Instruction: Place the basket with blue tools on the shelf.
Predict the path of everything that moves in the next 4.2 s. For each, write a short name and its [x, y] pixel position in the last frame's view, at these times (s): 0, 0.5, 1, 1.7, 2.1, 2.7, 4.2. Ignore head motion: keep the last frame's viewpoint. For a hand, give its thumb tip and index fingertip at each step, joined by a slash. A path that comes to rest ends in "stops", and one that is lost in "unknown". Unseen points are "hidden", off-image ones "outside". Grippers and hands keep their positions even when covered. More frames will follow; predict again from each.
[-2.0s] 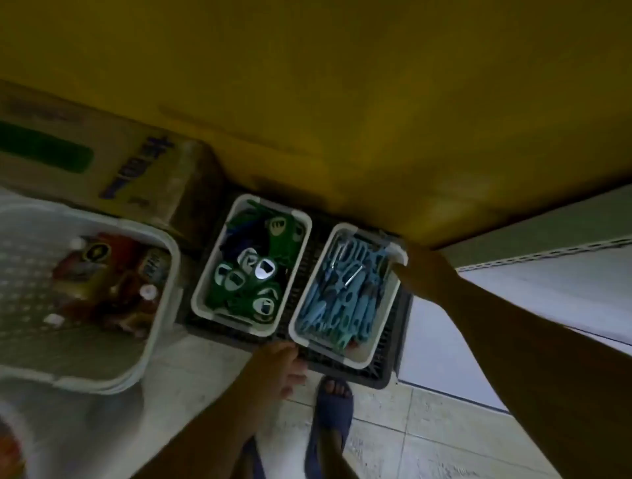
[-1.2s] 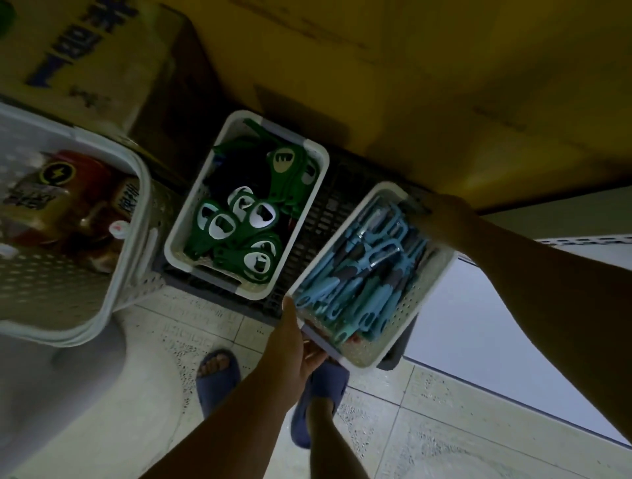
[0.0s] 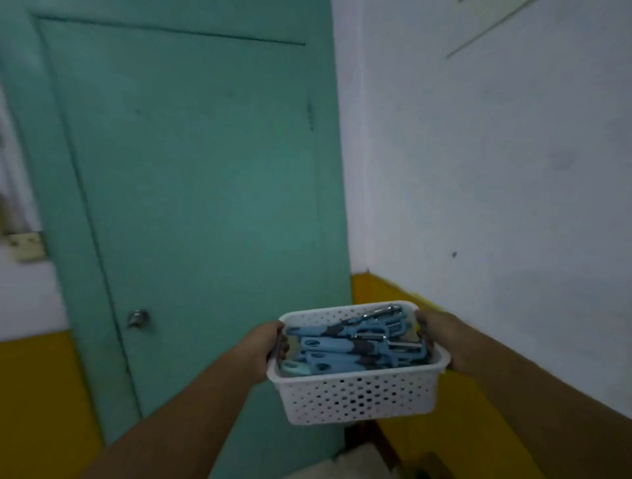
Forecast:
white basket of blue peelers: [357, 363] outside hidden hidden hidden hidden hidden
left hand: [278, 327]/[281, 339] outside unknown
right hand: [417, 313]/[413, 328] [96, 428]/[74, 469] unknown

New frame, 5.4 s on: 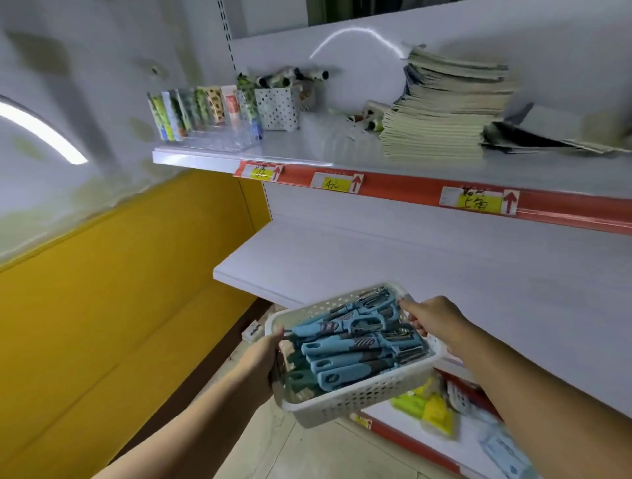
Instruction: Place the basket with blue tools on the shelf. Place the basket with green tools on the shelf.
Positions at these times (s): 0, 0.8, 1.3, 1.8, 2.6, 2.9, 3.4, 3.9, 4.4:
white basket of blue peelers: [354, 354] [241, 232] [255, 226] [276, 233] hidden hidden hidden hidden hidden
left hand: [284, 329]/[300, 345] [233, 244]/[241, 245] [246, 235]/[248, 243] [408, 274]/[405, 275] unknown
right hand: [399, 298]/[409, 324] [309, 264]/[306, 270] [325, 283]/[320, 289] [450, 358]/[469, 330] unknown

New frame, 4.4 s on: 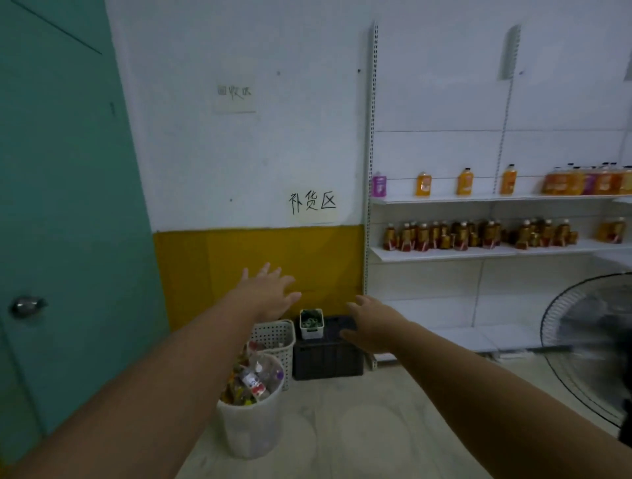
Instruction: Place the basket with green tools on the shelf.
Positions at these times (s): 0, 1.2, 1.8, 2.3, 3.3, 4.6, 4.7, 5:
white perforated basket for bottle openers: [311, 324] [311, 324] [311, 324] [311, 324] [316, 320] [269, 278] [278, 289] [335, 341]
pile of red and green bottle openers: [311, 320] [311, 320] [311, 320] [311, 320] [314, 318] [268, 275] [277, 286] [335, 336]
left hand: [301, 290]/[296, 273] [293, 230]/[290, 227] [294, 257]/[296, 261] [303, 316]/[306, 314] [297, 322]/[303, 320] [272, 279]/[280, 275] [291, 290]/[297, 286] [386, 340]/[382, 330]
right hand: [340, 330]/[343, 303] [307, 240]/[309, 235] [315, 261]/[316, 262] [317, 301]/[316, 301] [319, 306]/[320, 309] [245, 264]/[256, 264] [247, 272]/[258, 273] [281, 321]/[293, 317]

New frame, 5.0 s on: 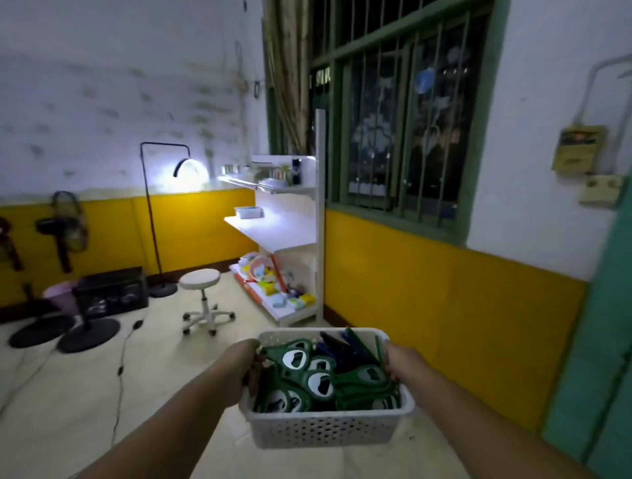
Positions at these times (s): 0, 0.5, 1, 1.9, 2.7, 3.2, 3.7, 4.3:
white perforated basket for bottle openers: [325, 389] [242, 321] [191, 283] [186, 237] [221, 226] [244, 225] [257, 226] [258, 226]
pile of red and green bottle openers: [324, 377] [241, 315] [189, 279] [186, 234] [221, 225] [244, 224] [257, 224] [258, 225]
left hand: [255, 344]/[262, 362] [193, 307]/[195, 308] [156, 270]/[153, 270] [165, 228]/[166, 228] [211, 219]/[209, 218] [232, 218]/[232, 218] [252, 217]/[252, 221] [253, 216]/[256, 222]
right hand: [385, 342]/[386, 364] [276, 285]/[275, 296] [212, 258]/[213, 271] [204, 224]/[203, 229] [238, 220]/[235, 223] [259, 220]/[258, 225] [270, 223]/[264, 226] [270, 223]/[265, 228]

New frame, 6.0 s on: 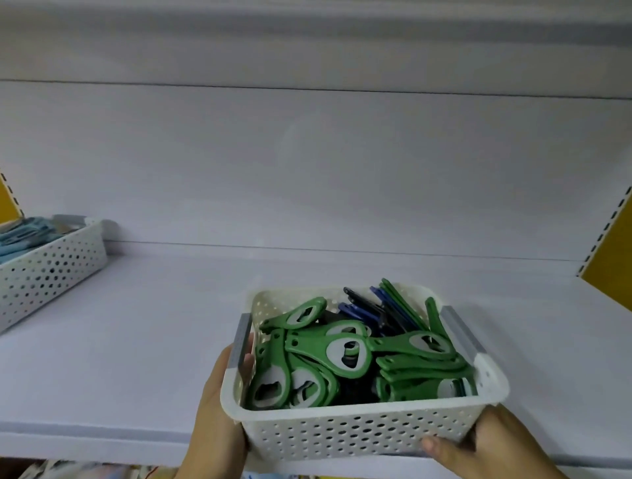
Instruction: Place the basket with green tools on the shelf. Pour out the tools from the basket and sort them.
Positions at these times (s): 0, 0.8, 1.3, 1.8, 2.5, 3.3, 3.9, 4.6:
white perforated basket for bottle openers: hidden [358, 302] [352, 269] [351, 267] [354, 258] [344, 263] [365, 251] [365, 251]
pile of red and green bottle openers: hidden [363, 260] hidden hidden hidden hidden [361, 304] [361, 304]

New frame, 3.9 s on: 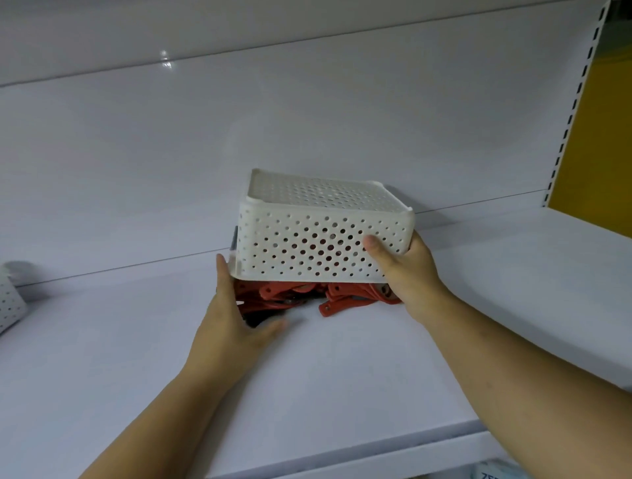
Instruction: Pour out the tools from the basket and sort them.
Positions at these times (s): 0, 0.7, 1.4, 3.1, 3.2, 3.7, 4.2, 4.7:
white perforated basket for bottle openers: [322, 229] [326, 229] [360, 192] [12, 339] [23, 332] [85, 304] stops
small stack of red bottle openers: hidden hidden [375, 300] [375, 300] [375, 300] [375, 300] [386, 299] [407, 278]
left hand: [292, 316]/[220, 247] [330, 344]/[339, 276] [422, 355]/[414, 305] outside outside [345, 358]/[343, 325] [375, 328]/[371, 306] [387, 301]/[377, 261]
right hand: [362, 237]/[374, 224] [367, 234]/[386, 228] [419, 212]/[419, 217] unknown

